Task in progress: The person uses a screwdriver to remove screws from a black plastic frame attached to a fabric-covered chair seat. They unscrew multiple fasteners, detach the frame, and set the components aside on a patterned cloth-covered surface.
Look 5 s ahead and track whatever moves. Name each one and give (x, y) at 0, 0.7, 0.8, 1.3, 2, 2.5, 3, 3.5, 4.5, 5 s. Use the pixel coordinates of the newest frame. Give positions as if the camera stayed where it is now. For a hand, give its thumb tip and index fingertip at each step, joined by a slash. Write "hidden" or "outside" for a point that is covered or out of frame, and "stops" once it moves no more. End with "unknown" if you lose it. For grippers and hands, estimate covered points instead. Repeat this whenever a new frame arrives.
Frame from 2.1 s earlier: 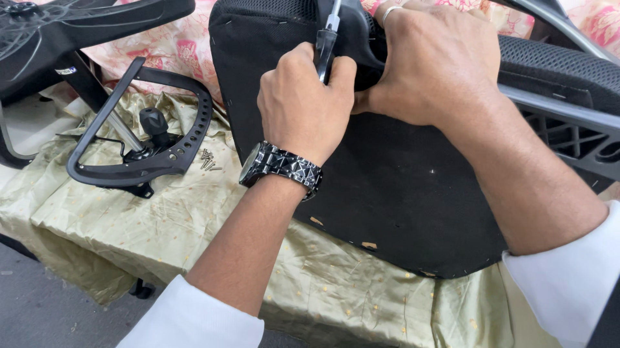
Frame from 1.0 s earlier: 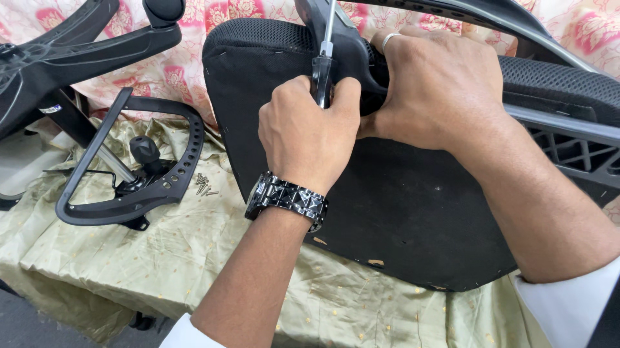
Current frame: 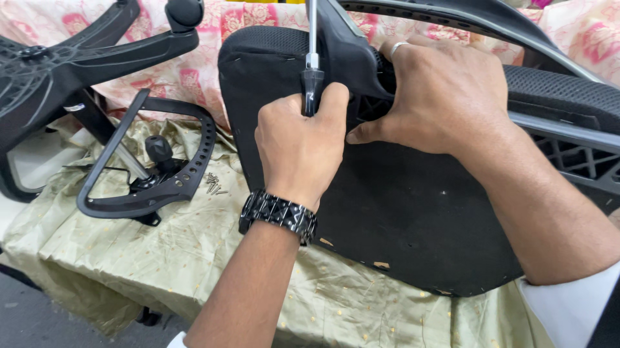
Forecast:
black-handled screwdriver: (312, 72) (172, 283) (174, 275) (180, 240) (205, 183) (196, 173) (175, 259) (212, 197) (306, 31) (298, 26)
black fabric-covered chair seat: (399, 164) (372, 156) (370, 156) (363, 156) (350, 147) (342, 143) (343, 145) (357, 156) (381, 164) (375, 166)
black armrest frame with silver trim: (528, 130) (374, 78) (374, 78) (379, 81) (382, 79) (377, 81) (377, 79) (456, 81) (491, 81) (493, 82)
long metal screw: hidden (209, 277) (210, 267) (206, 232) (220, 192) (216, 185) (209, 190) (209, 190) hidden hidden
left hand: (335, 87)/(328, 128) (197, 280)/(206, 295) (199, 274)/(209, 286) (204, 241)/(210, 247) (218, 190)/(215, 204) (211, 179)/(208, 192) (202, 258)/(201, 274) (241, 198)/(241, 215) (372, 57)/(312, 72) (371, 55)/(311, 68)
right hand: (360, 142)/(395, 52) (364, 137)/(383, 52) (365, 138)/(388, 49) (370, 141)/(414, 48) (363, 140)/(406, 55) (357, 140)/(392, 60) (362, 139)/(402, 55) (348, 132)/(376, 44) (337, 128)/(380, 36) (358, 151)/(381, 35)

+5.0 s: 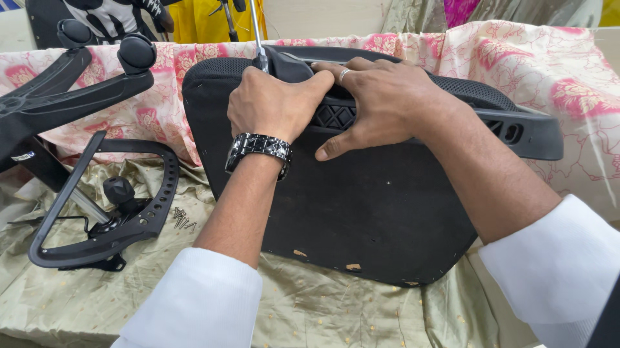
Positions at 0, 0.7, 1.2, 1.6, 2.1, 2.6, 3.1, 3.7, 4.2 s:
black-handled screwdriver: (262, 60) (261, 63) (261, 72) (251, 69) (120, 95) (77, 290) outside outside outside
black fabric-covered chair seat: (344, 172) (343, 172) (348, 169) (343, 167) (362, 166) (373, 158) (367, 162) (362, 154) (378, 148)
black armrest frame with silver trim: (426, 92) (390, 92) (404, 90) (397, 81) (350, 69) (287, 190) (225, 274) (160, 283) (176, 287)
left hand: (326, 79)/(277, 94) (318, 74)/(275, 93) (316, 81)/(280, 92) (308, 74)/(279, 84) (208, 89)/(199, 103) (164, 255)/(144, 264) (147, 346)/outside (105, 329)/outside (126, 335)/outside
right hand: (327, 161)/(333, 62) (361, 151)/(377, 61) (466, 139)/(533, 48) (434, 194)/(457, 168) (439, 183)/(473, 160) (438, 182)/(481, 149) (433, 184)/(482, 162) (435, 185)/(474, 165) (450, 173)/(502, 166)

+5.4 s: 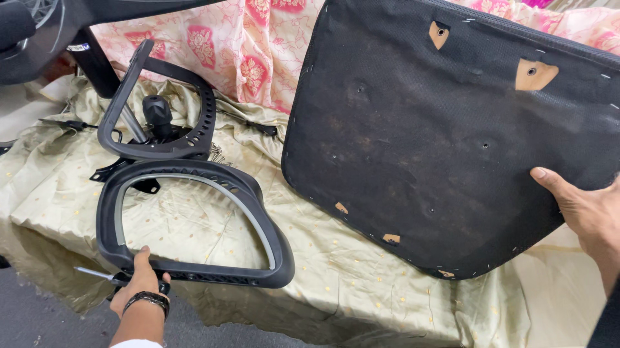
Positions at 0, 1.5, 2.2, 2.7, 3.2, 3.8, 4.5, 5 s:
black-handled screwdriver: (116, 278) (142, 261) (284, 214) (317, 221) (312, 213) (277, 103) (299, 44) (299, 31)
black fabric-covered chair seat: (453, 133) (453, 135) (457, 134) (431, 127) (445, 106) (431, 90) (435, 60) (439, 67)
left hand: (140, 246)/(147, 279) (169, 248)/(175, 264) (307, 214)/(307, 230) (333, 220)/(332, 228) (331, 210)/(330, 211) (304, 101)/(298, 104) (334, 36)/(327, 40) (338, 30)/(329, 35)
right hand: (540, 176)/(609, 174) (567, 172)/(565, 161) (516, 101)/(551, 57) (473, 102)/(509, 59) (524, 81)/(553, 57) (552, 156)/(572, 141) (486, 159)/(496, 142) (487, 157)/(484, 146)

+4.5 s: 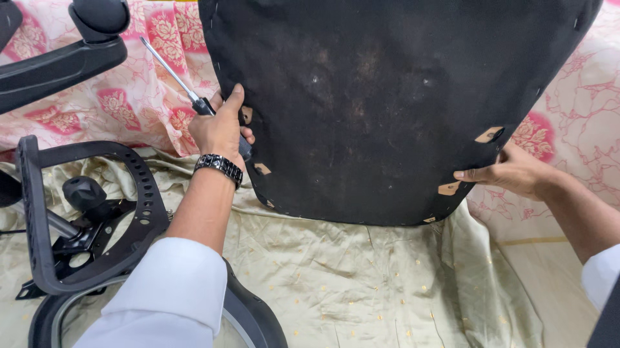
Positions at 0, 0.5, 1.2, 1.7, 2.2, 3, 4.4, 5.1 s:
black-handled screwdriver: (200, 103) (195, 88) (207, 93) (219, 94) (228, 99) (304, 262) (303, 302) (305, 302)
black fabric-covered chair seat: (373, 82) (378, 91) (358, 104) (358, 103) (364, 101) (371, 100) stops
black armrest frame with silver trim: (155, 324) (155, 324) (155, 324) (155, 324) (155, 324) (155, 324) (175, 328) (163, 347)
left hand: (241, 83)/(237, 86) (244, 74)/(238, 79) (246, 84)/(241, 91) (255, 86)/(248, 89) (263, 98)/(255, 93) (321, 277)/(317, 282) outside outside
right hand: (460, 175)/(467, 148) (462, 171)/(455, 155) (449, 164)/(445, 148) (449, 157)/(447, 145) (452, 155)/(451, 143) (338, 257)/(327, 261) (274, 306)/(298, 311) (276, 307)/(299, 311)

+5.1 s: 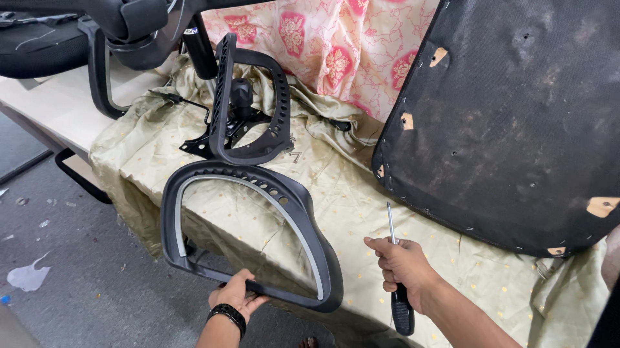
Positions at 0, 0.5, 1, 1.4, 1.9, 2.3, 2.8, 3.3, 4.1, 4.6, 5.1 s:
black-handled screwdriver: (394, 247) (388, 255) (394, 275) (456, 286) (551, 274) (590, 254) (459, 250) (333, 194) (478, 274) (575, 327) (574, 339)
black armrest frame with silver trim: (250, 235) (239, 233) (235, 238) (312, 230) (414, 196) (451, 186) (354, 150) (269, 163) (373, 162) (413, 173) (427, 186)
left hand: (250, 272)/(248, 280) (247, 280)/(237, 284) (259, 302)/(229, 297) (319, 313)/(287, 295) (413, 274)/(379, 255) (403, 210)/(365, 196) (296, 191)/(273, 176) (188, 210)/(154, 178) (298, 195)/(282, 173) (341, 204)/(322, 184) (363, 211)/(349, 200)
right hand: (367, 240)/(386, 253) (356, 245)/(370, 260) (351, 281)/(361, 262) (404, 289)/(412, 271) (491, 262)/(491, 247) (525, 246)/(529, 231) (446, 223)/(437, 229) (330, 184)/(326, 183) (530, 332)/(536, 321) (562, 341)/(567, 334) (568, 346)/(568, 335)

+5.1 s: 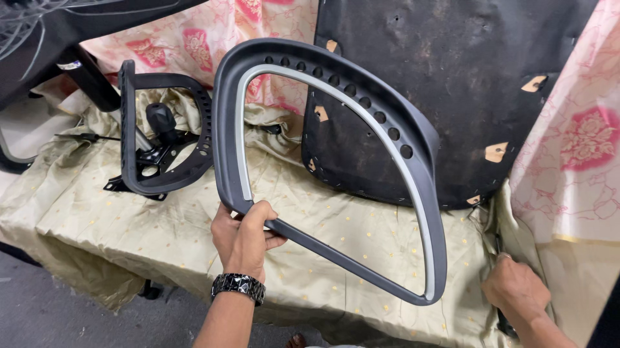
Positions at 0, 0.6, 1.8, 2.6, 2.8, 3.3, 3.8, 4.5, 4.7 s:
black-handled screwdriver: (504, 271) (495, 288) stops
black armrest frame with silver trim: (329, 169) (339, 158) (379, 104) (259, 116) (242, 119) (217, 105) (249, 85) (260, 74) (261, 77)
left hand: (269, 208)/(259, 200) (279, 202)/(268, 192) (307, 186)/(333, 198) (302, 166)/(268, 145) (278, 163)/(247, 143) (244, 140)/(222, 130) (267, 93)/(259, 88) (273, 66)/(270, 46) (272, 77)/(269, 52)
right hand: (500, 278)/(502, 268) (472, 251)/(468, 245) (351, 125)/(368, 114) (232, 85)/(251, 61) (239, 72)/(250, 78) (398, 111)/(400, 115) (391, 146)/(393, 151) (401, 152)/(402, 155) (425, 127)/(424, 130)

